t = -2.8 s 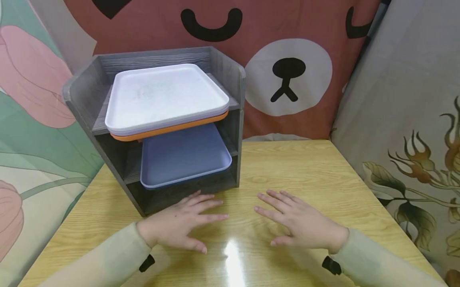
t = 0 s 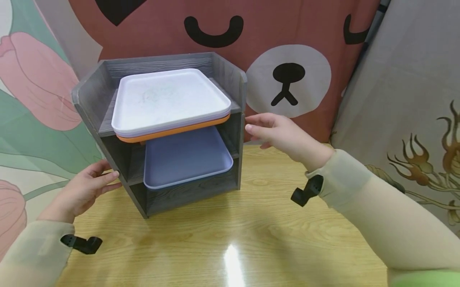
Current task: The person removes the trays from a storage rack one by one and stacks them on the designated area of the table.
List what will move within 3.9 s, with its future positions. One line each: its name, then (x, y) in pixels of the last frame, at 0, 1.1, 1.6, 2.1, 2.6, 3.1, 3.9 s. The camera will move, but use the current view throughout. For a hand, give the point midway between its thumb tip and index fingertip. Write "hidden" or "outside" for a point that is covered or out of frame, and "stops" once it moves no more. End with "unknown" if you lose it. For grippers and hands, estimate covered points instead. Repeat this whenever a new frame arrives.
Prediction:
white plastic tray: (169, 99) (169, 99) (169, 99) (169, 99) (170, 99) (170, 99) (181, 102)
right hand: (247, 124) (223, 100) (224, 102) (230, 105) (231, 104) (235, 107) (243, 93)

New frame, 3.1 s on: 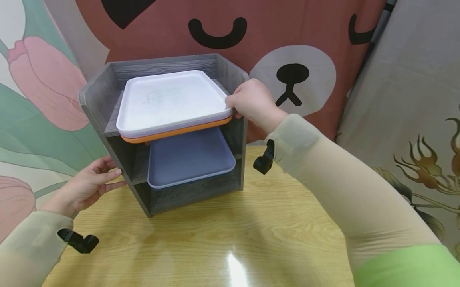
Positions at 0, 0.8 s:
white plastic tray: (173, 100) (184, 103)
right hand: (237, 108) (245, 94)

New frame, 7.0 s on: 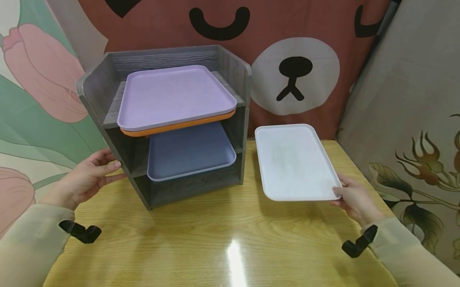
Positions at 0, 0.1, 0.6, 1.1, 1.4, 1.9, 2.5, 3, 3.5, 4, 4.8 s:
white plastic tray: (293, 160) (293, 163) (291, 171) (289, 175) (289, 177) (288, 177) (288, 179) stops
right hand: (335, 181) (334, 183) (333, 191) (330, 193) (330, 196) (330, 199) (329, 203) (328, 203) (329, 204) (335, 182) (298, 144)

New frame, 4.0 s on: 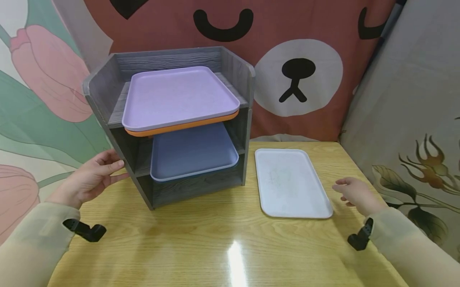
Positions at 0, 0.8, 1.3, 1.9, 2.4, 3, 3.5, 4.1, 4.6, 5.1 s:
lavender plastic tray: (178, 96) (178, 96) (178, 96) (178, 96) (178, 96) (178, 97) (178, 96) (181, 98) (190, 100) (190, 101)
right hand: (337, 184) (301, 145) (278, 126) (254, 104) (238, 98) (229, 98) (234, 102) (243, 102) (248, 93) (246, 100)

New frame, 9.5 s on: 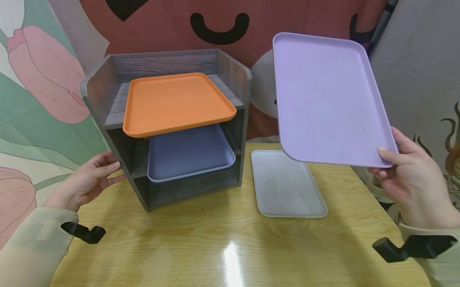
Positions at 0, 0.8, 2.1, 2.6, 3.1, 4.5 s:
lavender plastic tray: (329, 98) (326, 125) (300, 159) (293, 169) (290, 176) (287, 179)
right hand: (380, 135) (375, 155) (346, 181) (337, 190) (333, 194) (326, 199)

